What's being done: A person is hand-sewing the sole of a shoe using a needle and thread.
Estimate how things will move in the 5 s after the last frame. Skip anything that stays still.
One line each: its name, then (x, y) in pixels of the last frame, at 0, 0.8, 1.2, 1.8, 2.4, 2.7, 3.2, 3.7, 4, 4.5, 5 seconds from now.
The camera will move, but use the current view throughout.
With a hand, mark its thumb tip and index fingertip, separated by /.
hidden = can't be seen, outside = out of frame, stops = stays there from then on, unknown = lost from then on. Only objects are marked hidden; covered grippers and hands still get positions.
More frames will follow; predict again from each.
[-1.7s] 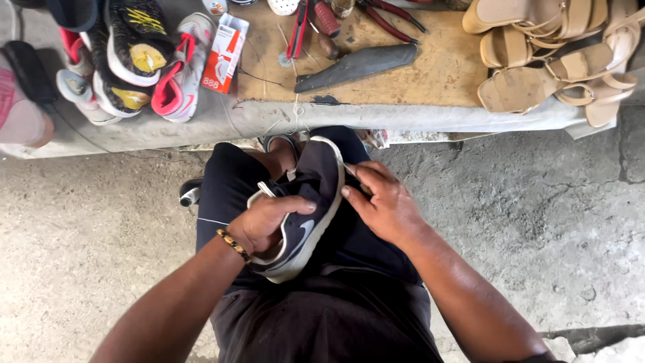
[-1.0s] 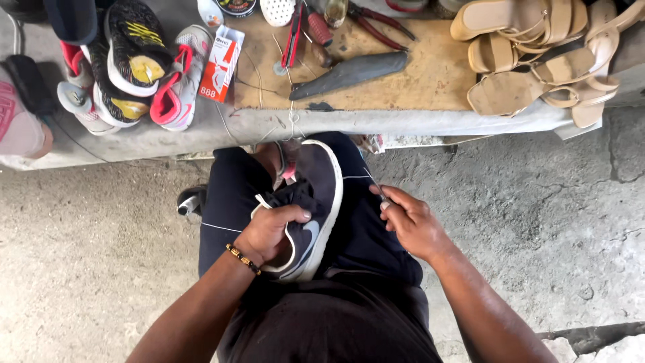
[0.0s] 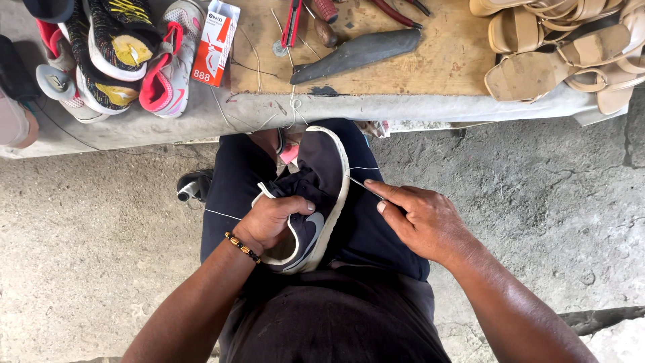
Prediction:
wooden-handled sewing awl: (379, 196) (370, 186) (364, 182) (355, 178) (370, 179) (368, 179) (362, 176) (353, 176) (372, 172) (406, 165) (414, 183)
white sewing thread: (364, 168) (364, 168) (364, 168) (364, 168) (364, 168) (262, 220) (256, 223) (222, 218) (223, 219) (362, 171) (371, 167)
left hand: (308, 209)/(311, 194) (311, 210)/(313, 195) (311, 214)/(312, 203) (318, 209)/(314, 204) (293, 226)/(300, 215) (246, 239)/(246, 231) (224, 264)/(228, 253) (311, 206)/(317, 207) (317, 201)/(325, 198) (316, 204)/(324, 197) (308, 207)/(319, 196)
right hand: (383, 202)/(364, 181) (390, 196)/(366, 181) (389, 188)/(358, 179) (379, 185)/(348, 178) (381, 185)/(359, 175) (379, 186)/(361, 175) (377, 184)/(363, 171) (353, 181)/(365, 182) (347, 175)/(363, 182) (345, 185)/(389, 179) (404, 162)/(405, 180)

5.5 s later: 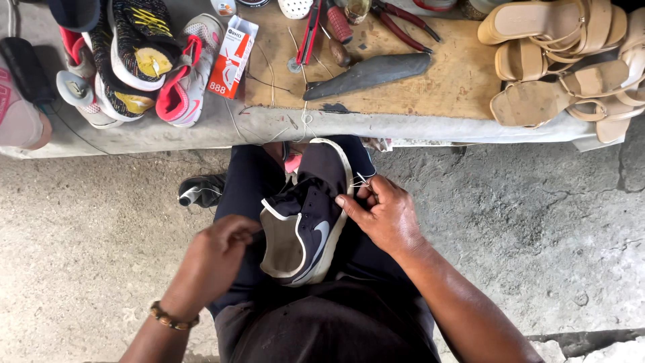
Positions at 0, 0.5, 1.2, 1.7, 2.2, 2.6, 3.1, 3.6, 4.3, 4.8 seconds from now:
wooden-handled sewing awl: (367, 186) (376, 185) (379, 193) (444, 217) (374, 184) (415, 214) (369, 183) (366, 182) (367, 185) (412, 188)
white sewing thread: (360, 184) (360, 181) (363, 188) (387, 177) (358, 179) (372, 190) (360, 185) (360, 187) (360, 190) (369, 178)
left hand: (241, 241)/(260, 231) (243, 229)/(245, 208) (260, 242)/(257, 244) (280, 250)/(280, 248) (289, 245)/(298, 238) (292, 242)/(307, 224) (278, 235)/(271, 239) (262, 227)/(233, 251) (247, 224)/(215, 251) (306, 210)/(312, 218)
right hand: (341, 200)/(369, 203) (375, 192)/(369, 184) (389, 198)/(377, 189) (453, 197)/(430, 185) (367, 190)/(359, 163) (419, 185)/(415, 206) (342, 196)/(372, 200) (343, 195)/(372, 197) (344, 196)/(375, 202) (413, 174)/(413, 172)

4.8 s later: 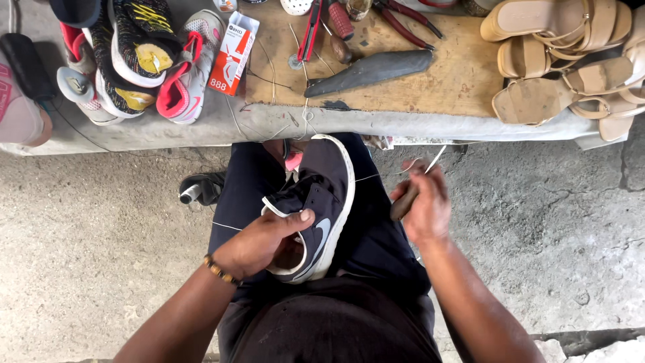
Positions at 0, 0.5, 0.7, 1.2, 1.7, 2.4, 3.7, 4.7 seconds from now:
wooden-handled sewing awl: (414, 187) (408, 206) (382, 206) (381, 208) (372, 198) (360, 191) (374, 190) (356, 187)
white sewing thread: (371, 176) (367, 174) (367, 174) (367, 174) (367, 174) (367, 174) (252, 228) (230, 225)
left hand: (308, 209)/(314, 217) (316, 216)/(318, 203) (315, 217)/(316, 204) (312, 218)/(314, 206) (314, 218)/(317, 206) (319, 217)/(321, 207) (238, 241)/(239, 236) (316, 199)/(318, 195)
right hand: (414, 172)/(415, 171) (409, 204)/(401, 179) (384, 216)/(370, 190) (387, 214)/(369, 193) (393, 210)/(370, 192) (386, 197)/(357, 187) (382, 199)/(368, 184) (354, 189)/(366, 192)

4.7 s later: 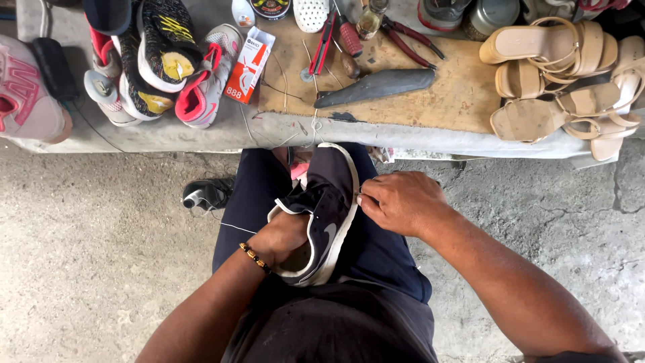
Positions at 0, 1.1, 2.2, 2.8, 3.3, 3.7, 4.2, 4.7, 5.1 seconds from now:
wooden-handled sewing awl: (361, 195) (414, 203) (373, 190) (372, 196) (467, 206) (371, 192) (396, 197) (370, 188) (369, 188)
white sewing thread: (238, 228) (380, 183) (363, 189) (362, 192) (390, 172) (359, 186) (367, 186) (359, 190) (359, 192)
left hand: (322, 206)/(324, 202) (322, 208)/(321, 199) (262, 237)/(266, 235) (265, 248)/(253, 262) (290, 241)/(295, 232) (293, 242)/(299, 243) (296, 241)/(309, 234) (293, 236)/(298, 225) (281, 232)/(261, 248)
right hand: (360, 196)/(370, 200) (414, 170)/(407, 191) (384, 193)/(372, 186) (381, 203)/(370, 196) (496, 177)/(479, 140) (363, 198)/(360, 179) (384, 187)/(379, 176) (342, 201)/(368, 203) (342, 200)/(368, 205)

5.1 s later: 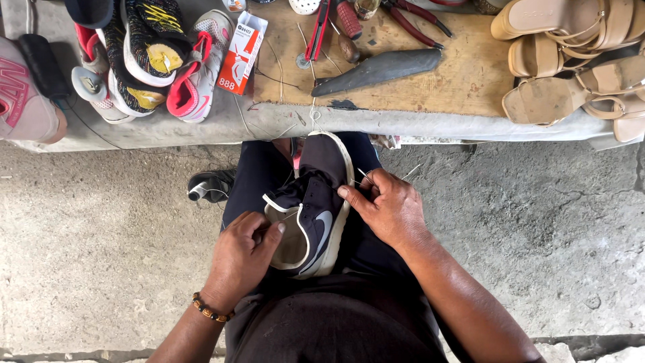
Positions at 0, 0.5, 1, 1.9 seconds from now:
wooden-handled sewing awl: (369, 178) (367, 180) (417, 189) (380, 203)
white sewing thread: (359, 183) (358, 186) (370, 165) (372, 180)
left hand: (279, 226)/(260, 242) (264, 228)/(256, 250) (308, 214)/(315, 210) (318, 214)/(321, 200)
right hand: (342, 192)/(369, 196) (343, 191)/(368, 198) (416, 158)/(412, 156) (385, 212)/(368, 190)

